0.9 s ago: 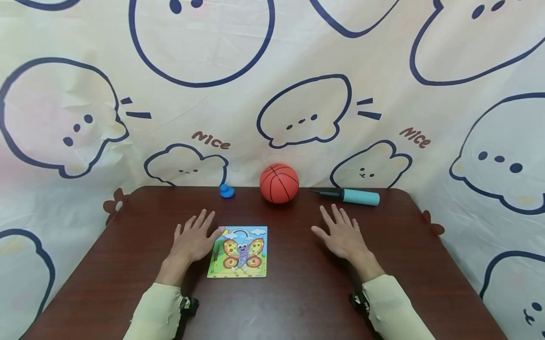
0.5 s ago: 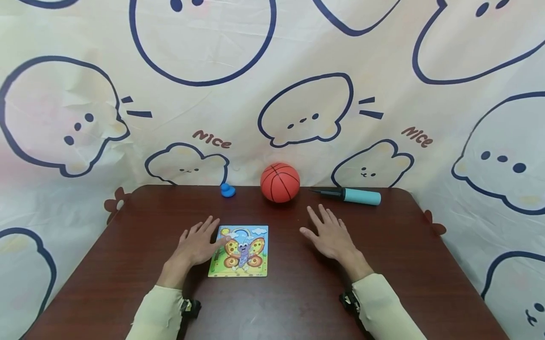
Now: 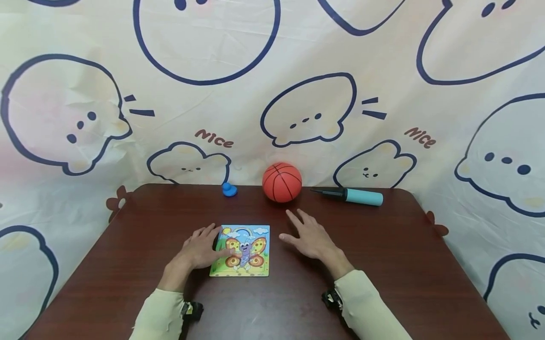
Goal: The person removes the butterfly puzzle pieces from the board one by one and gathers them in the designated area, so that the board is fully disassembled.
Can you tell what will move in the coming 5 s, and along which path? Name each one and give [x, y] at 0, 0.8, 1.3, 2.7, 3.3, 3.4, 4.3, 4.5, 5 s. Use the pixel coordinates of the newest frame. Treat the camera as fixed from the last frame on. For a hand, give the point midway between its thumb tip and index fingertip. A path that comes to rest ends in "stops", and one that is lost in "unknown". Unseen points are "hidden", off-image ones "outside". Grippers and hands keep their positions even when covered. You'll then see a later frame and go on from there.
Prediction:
right hand: [279, 223] [247, 233] [235, 236] [220, 236] stops

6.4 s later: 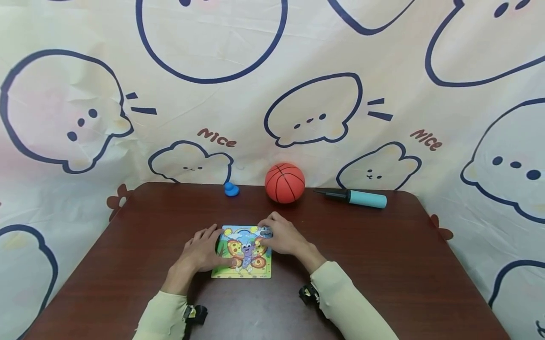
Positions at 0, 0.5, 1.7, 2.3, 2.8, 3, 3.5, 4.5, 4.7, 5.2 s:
corner puzzle piece with yellow sun: [263, 232] [275, 232] [283, 234] [286, 234] stops
right hand: [253, 235] [271, 233] [271, 232] [249, 238] [239, 237] [237, 238] [235, 238] [232, 240] [232, 240] [235, 237]

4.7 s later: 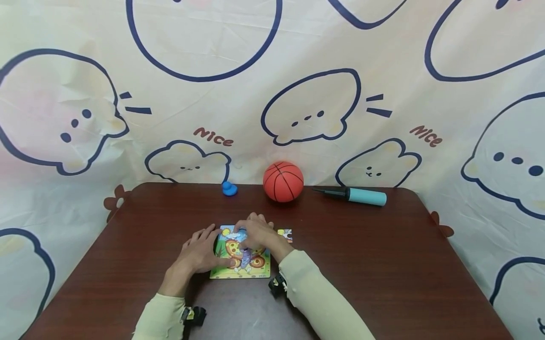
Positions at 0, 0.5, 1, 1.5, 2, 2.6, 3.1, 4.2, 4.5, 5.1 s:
blue puzzle piece with rainbow: [241, 232] [243, 233] [245, 232] [246, 232] [257, 228] [288, 229] [305, 234] stops
right hand: [230, 240] [233, 237] [237, 235] [241, 234] [252, 228] [285, 229] [303, 232] [282, 235] [272, 237] [259, 239]

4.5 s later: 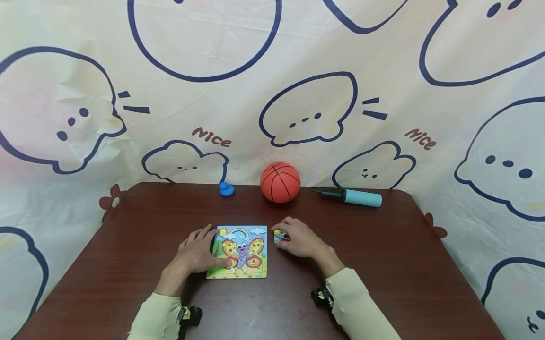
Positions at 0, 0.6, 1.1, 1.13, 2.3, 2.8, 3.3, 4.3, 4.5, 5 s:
corner puzzle piece with white cloud: [259, 234] [259, 234] [257, 233] [258, 233] [258, 233] [259, 231] [279, 227] [322, 236] stops
right hand: [269, 237] [256, 239] [253, 239] [253, 239] [249, 235] [254, 232] [277, 227] [318, 235] [320, 236] [321, 237]

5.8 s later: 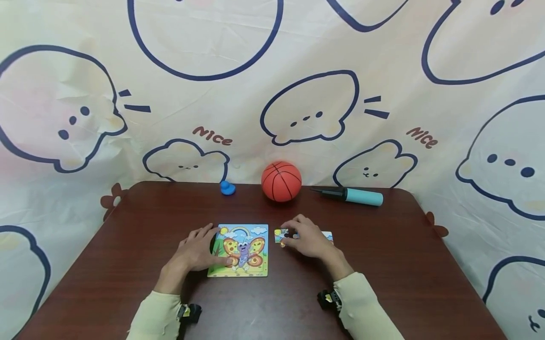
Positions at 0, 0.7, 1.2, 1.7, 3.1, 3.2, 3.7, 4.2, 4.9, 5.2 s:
green and yellow wing puzzle piece: [224, 248] [224, 248] [224, 248] [226, 248] [255, 244] [258, 244] [269, 247] [280, 255] [282, 255] [285, 258]
right hand: [276, 235] [240, 247] [225, 249] [223, 250] [246, 245] [250, 245] [264, 248] [275, 255] [277, 254] [264, 250]

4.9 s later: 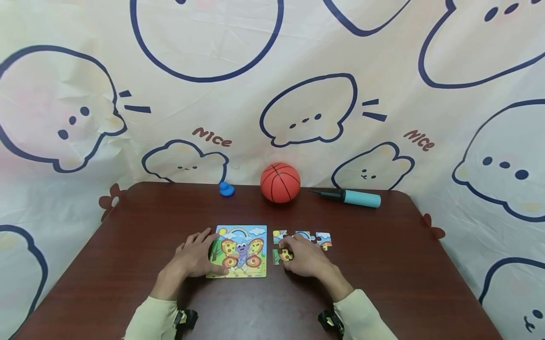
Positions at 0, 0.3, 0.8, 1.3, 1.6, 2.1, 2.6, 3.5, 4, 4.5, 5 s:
puzzle piece with purple butterfly face: [242, 251] [242, 251] [242, 251] [242, 249] [242, 249] [243, 249] [248, 246] [279, 242] [300, 248] [306, 256] [305, 254]
right hand: [276, 255] [263, 251] [246, 247] [236, 250] [236, 251] [236, 249] [242, 245] [276, 244] [296, 249] [301, 257] [292, 251]

